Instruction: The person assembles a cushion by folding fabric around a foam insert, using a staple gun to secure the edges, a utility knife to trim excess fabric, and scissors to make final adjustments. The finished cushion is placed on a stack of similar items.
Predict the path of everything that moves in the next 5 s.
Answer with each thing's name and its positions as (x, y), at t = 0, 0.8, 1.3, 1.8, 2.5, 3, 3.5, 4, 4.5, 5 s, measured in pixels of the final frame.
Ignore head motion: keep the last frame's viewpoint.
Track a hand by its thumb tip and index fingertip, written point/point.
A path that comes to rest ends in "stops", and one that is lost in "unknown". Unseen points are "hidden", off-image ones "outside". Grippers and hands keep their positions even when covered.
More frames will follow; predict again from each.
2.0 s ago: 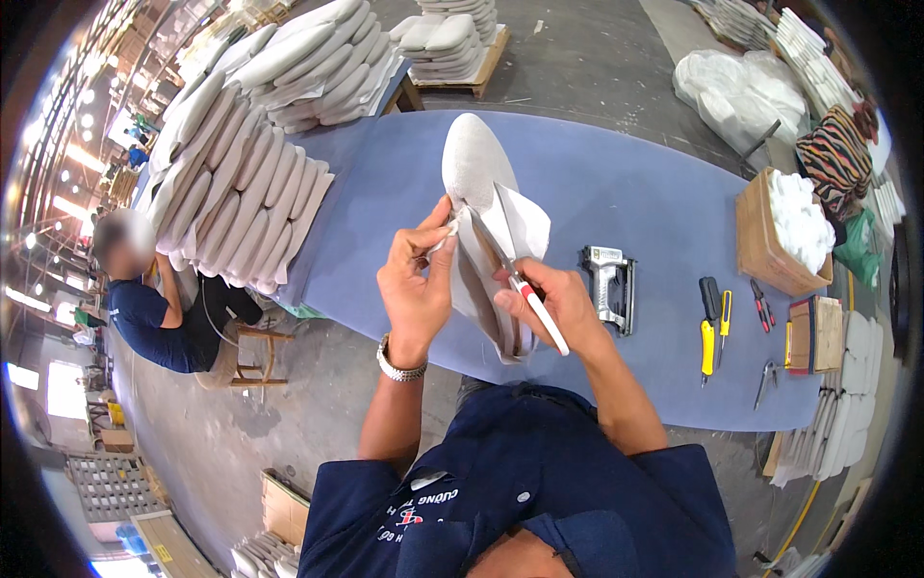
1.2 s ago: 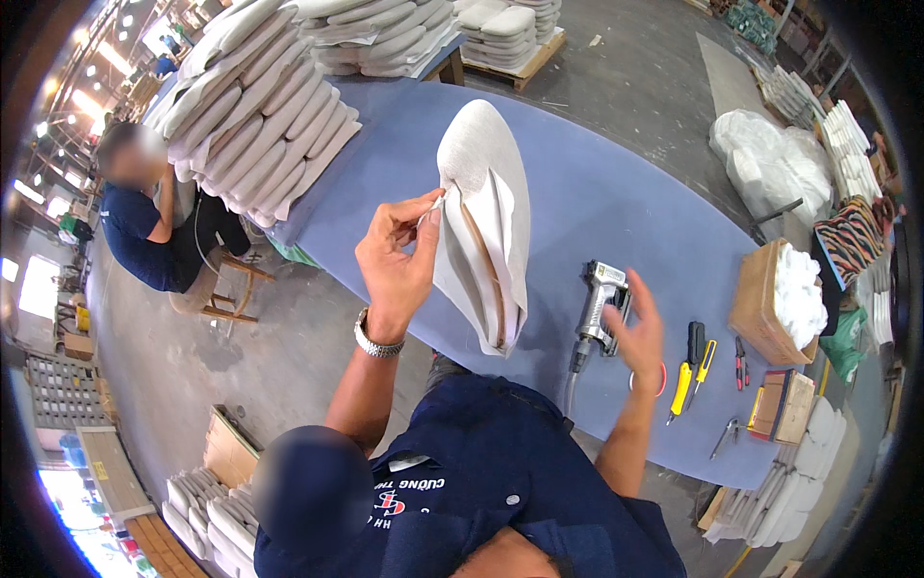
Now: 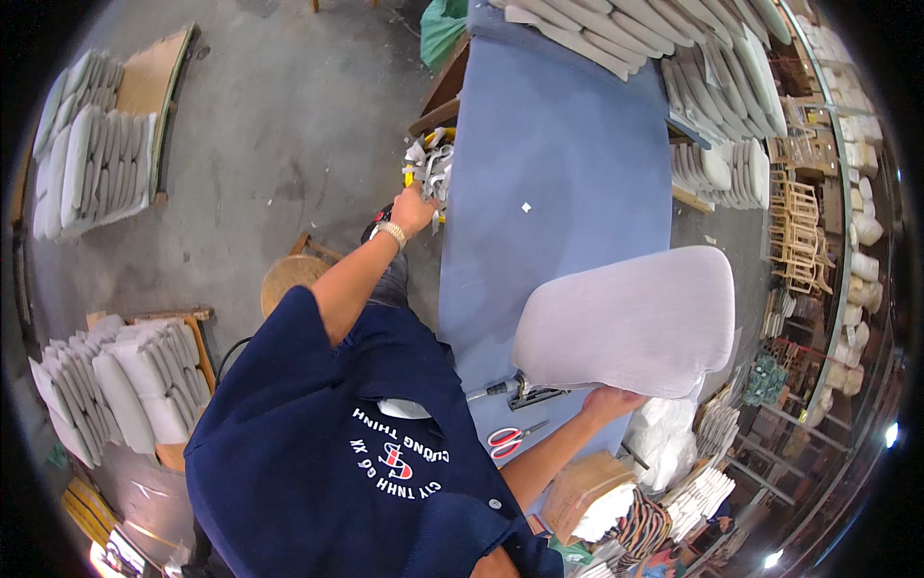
gray fabric-covered cushion: (628, 322) (553, 307) (604, 320) (595, 322) (592, 327) (582, 327) (592, 320) (594, 320) (596, 315) (601, 316)
left hand: (433, 203)/(417, 185) (512, 304)/(565, 254) (538, 316)/(555, 272) (511, 311)/(527, 274) (506, 315)/(524, 288) (503, 323)/(525, 295) (505, 314)/(537, 294) (506, 311)/(538, 291) (517, 311)/(535, 285) (525, 307)/(534, 281)
right hand: (629, 366)/(645, 367) (587, 323)/(594, 303) (643, 297)/(645, 289) (530, 318)/(542, 314) (529, 314)/(543, 312) (531, 313)/(535, 322) (536, 309)/(539, 315) (532, 301)/(540, 306) stops

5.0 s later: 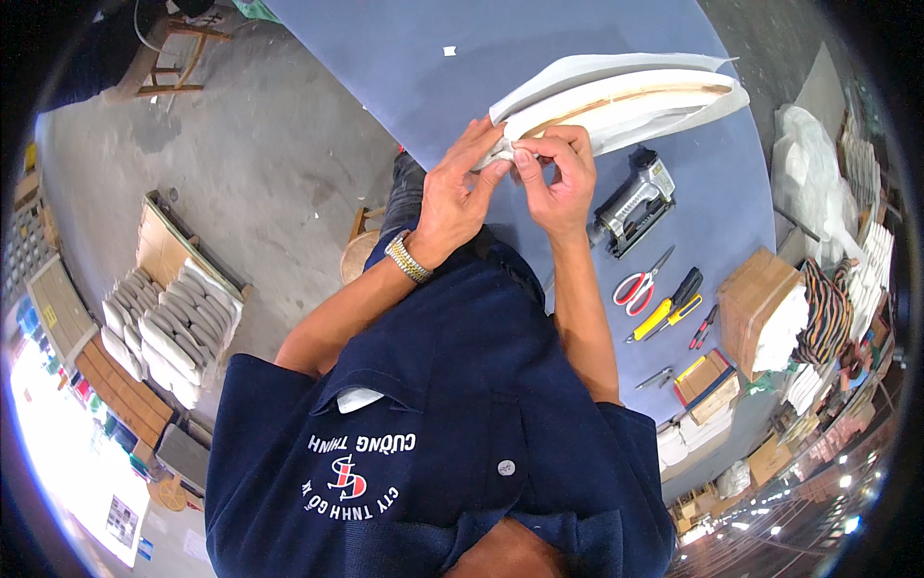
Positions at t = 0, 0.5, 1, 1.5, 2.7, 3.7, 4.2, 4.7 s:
gray fabric-covered cushion: (614, 105) (615, 108) (609, 112) (615, 123) (615, 117) (615, 110) (608, 121) (610, 127)
silver pneumatic staple gun: (635, 202) (635, 202) (637, 193) (670, 244) (558, 208) (548, 196) (551, 205) (540, 213)
left hand: (506, 164)/(498, 125) (511, 163)/(500, 125) (492, 152)/(485, 123) (511, 165)/(504, 127) (502, 169)/(506, 130) (492, 164)/(499, 122) (497, 170)/(494, 120) (483, 179)/(492, 131)
right hand: (515, 152)/(521, 143) (553, 156)/(539, 145) (615, 201)/(646, 200) (655, 245)/(677, 234) (529, 224)/(550, 197) (519, 215)/(533, 187) (521, 224)/(536, 198) (515, 233)/(528, 197)

